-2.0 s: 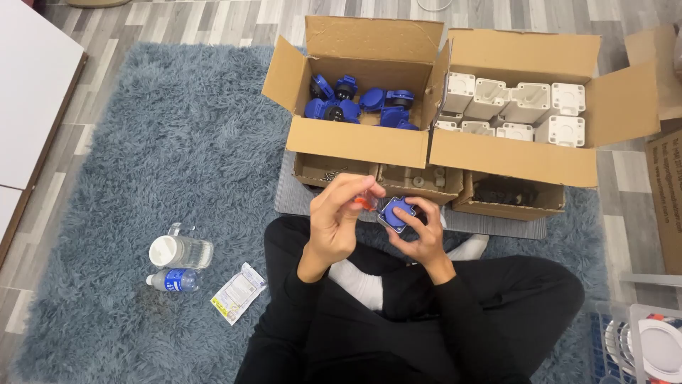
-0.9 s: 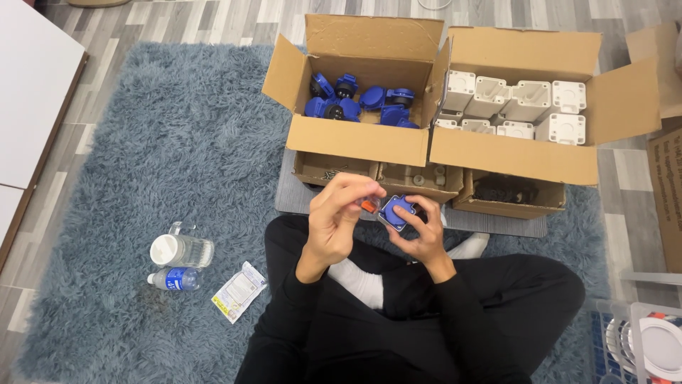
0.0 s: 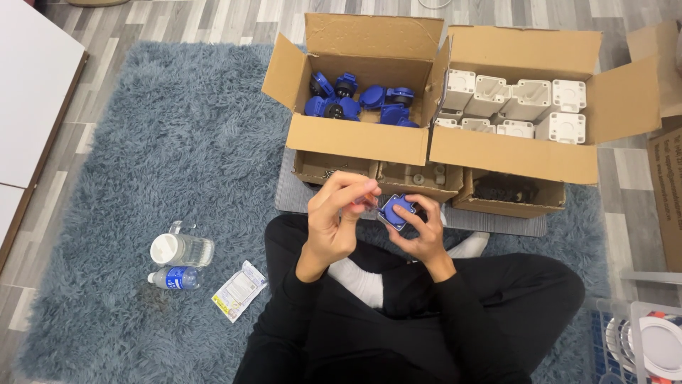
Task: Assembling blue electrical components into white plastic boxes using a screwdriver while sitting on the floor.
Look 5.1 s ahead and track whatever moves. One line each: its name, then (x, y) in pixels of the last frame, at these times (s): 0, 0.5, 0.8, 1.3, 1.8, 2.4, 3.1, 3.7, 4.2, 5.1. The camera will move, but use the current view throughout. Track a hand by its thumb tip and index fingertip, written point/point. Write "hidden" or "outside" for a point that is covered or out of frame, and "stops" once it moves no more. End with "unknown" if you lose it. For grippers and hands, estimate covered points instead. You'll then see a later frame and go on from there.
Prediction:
orange-handled screwdriver: (368, 202) (368, 198) (369, 201) (373, 206) (382, 285) (373, 354) stops
white plastic box with blue socket cap: (396, 211) (397, 211) (397, 211) (399, 213) (395, 212) (398, 214) (380, 273) (395, 278) stops
left hand: (362, 204)/(379, 181) (361, 200)/(377, 177) (383, 208)/(381, 179) (386, 210)/(386, 176) (409, 300)/(413, 270) (393, 312)/(395, 300) (387, 288)/(382, 249) (388, 288)/(388, 252) (392, 301)/(388, 255) (395, 301)/(394, 266)
right hand: (388, 223)/(394, 205) (388, 223)/(395, 206) (388, 223)/(394, 206) (387, 223)/(393, 206) (385, 222)/(392, 205) (396, 226)/(403, 206) (385, 302)/(394, 260) (402, 297)/(401, 267) (407, 287)/(406, 254) (404, 289)/(405, 257)

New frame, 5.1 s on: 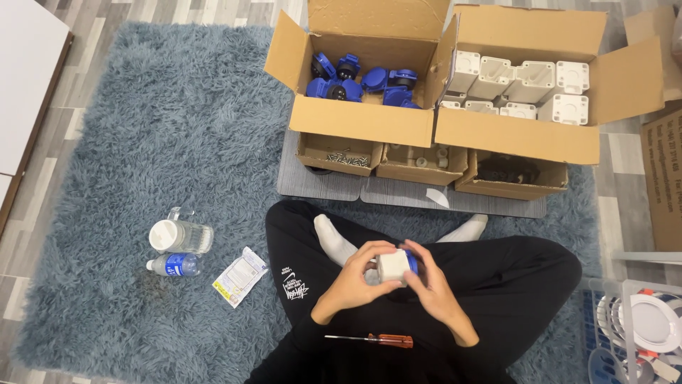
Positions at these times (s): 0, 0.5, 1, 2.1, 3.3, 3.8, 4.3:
left hand: (397, 287)/(397, 253) (392, 277)/(389, 242) (395, 288)/(395, 253) (392, 277)/(395, 254) (396, 290)/(395, 252) (385, 265)/(390, 245) (397, 294)/(398, 258)
right hand: (405, 275)/(406, 242) (400, 288)/(406, 245) (401, 286)/(403, 246) (401, 294)/(400, 253) (409, 272)/(404, 247) (400, 290)/(401, 252) (406, 275)/(402, 252)

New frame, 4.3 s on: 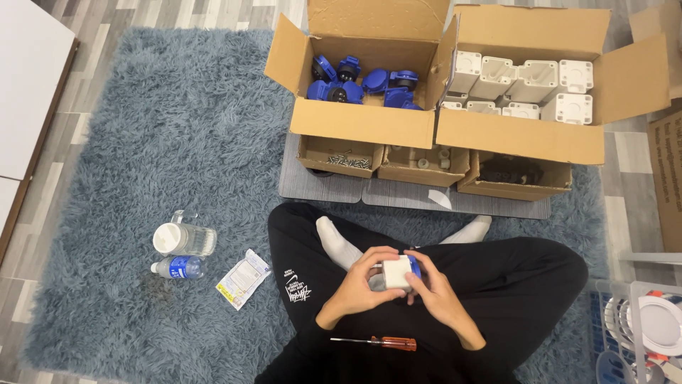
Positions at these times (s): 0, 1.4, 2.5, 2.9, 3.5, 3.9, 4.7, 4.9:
left hand: (399, 296)/(399, 260) (390, 274)/(395, 248) (390, 278)/(391, 248) (392, 279)/(397, 258) (395, 297)/(401, 264) (399, 288)/(394, 246) (394, 279)/(394, 252) (392, 278)/(393, 251)
right hand: (408, 277)/(404, 253) (403, 294)/(402, 254) (403, 291)/(402, 256) (403, 293)/(400, 261) (407, 276)/(404, 250) (405, 284)/(405, 252) (404, 279)/(402, 254) (412, 272)/(408, 246)

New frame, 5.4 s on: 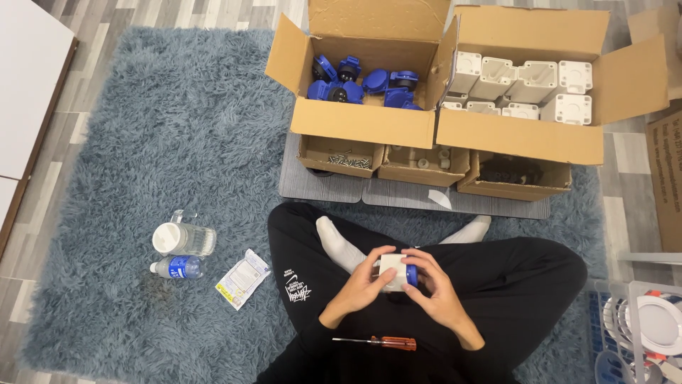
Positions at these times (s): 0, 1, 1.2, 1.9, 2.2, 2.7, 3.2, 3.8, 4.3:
left hand: (392, 274)/(395, 250) (396, 293)/(396, 253) (397, 298)/(404, 265) (398, 295)/(401, 263) (401, 294)/(400, 255) (402, 288)/(405, 261) (402, 285)/(402, 255) (407, 301)/(407, 257) (405, 293)/(404, 258)
right hand: (404, 288)/(400, 263) (415, 281)/(411, 246) (413, 278)/(412, 254) (415, 276)/(410, 250) (410, 288)/(409, 256) (415, 291)/(411, 254) (411, 293)/(410, 258) (420, 281)/(416, 258) (421, 285)/(421, 252)

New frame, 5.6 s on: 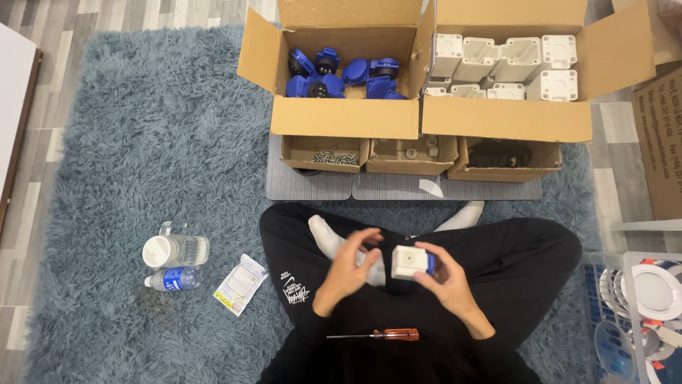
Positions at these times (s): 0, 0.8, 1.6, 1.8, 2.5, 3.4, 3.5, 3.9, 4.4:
white plastic box with blue socket cap: (411, 263) (566, 318) outside hidden hidden hidden hidden hidden hidden
blue capped socket with black base: (384, 67) (384, 67) (384, 67) (384, 67) (384, 67) (373, 62) (364, 61) (341, 83) (354, 249)
left hand: (379, 254)/(377, 231) (369, 232)/(362, 221) (362, 244)/(355, 236) (366, 244)/(364, 228) (376, 74)/(366, 46) (352, 73)/(364, 61) (352, 73)/(362, 57) (350, 114)/(348, 88) (347, 233)/(370, 235)
right hand: (415, 278)/(416, 246) (578, 341)/(589, 303) outside outside (524, 233)/(539, 220) (507, 222)/(519, 217) (507, 221)/(518, 216) (517, 207)/(527, 193) (468, 155)/(470, 161)

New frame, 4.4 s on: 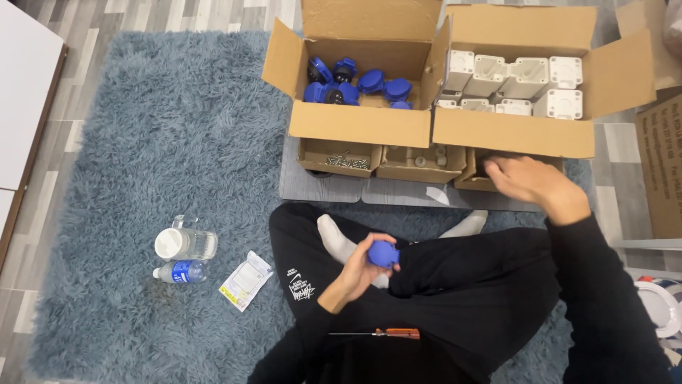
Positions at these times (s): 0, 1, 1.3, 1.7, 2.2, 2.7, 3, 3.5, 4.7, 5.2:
blue capped socket with black base: (383, 255) (395, 198) (398, 201) (400, 194) (399, 197) (400, 200) (401, 202) stops
thin black rubber gasket: hidden (494, 165) (508, 193) (416, 210) (400, 197) (400, 200) stops
left hand: (370, 237)/(392, 240) (402, 214)/(393, 188) (404, 219)/(399, 193) (398, 215)/(401, 205) (390, 208)/(396, 206) (390, 208)/(398, 205) (393, 208)/(398, 206) (392, 211)/(395, 211) (401, 222)/(390, 195) (403, 217)/(392, 191)
right hand: (493, 168)/(493, 173) (506, 170)/(503, 161) (526, 199)/(533, 192) (429, 210)/(437, 203) (408, 212)/(410, 204) (410, 209)/(410, 206) (410, 207)/(410, 205) (411, 212)/(409, 210) (412, 219)/(409, 218) (429, 209)/(427, 206)

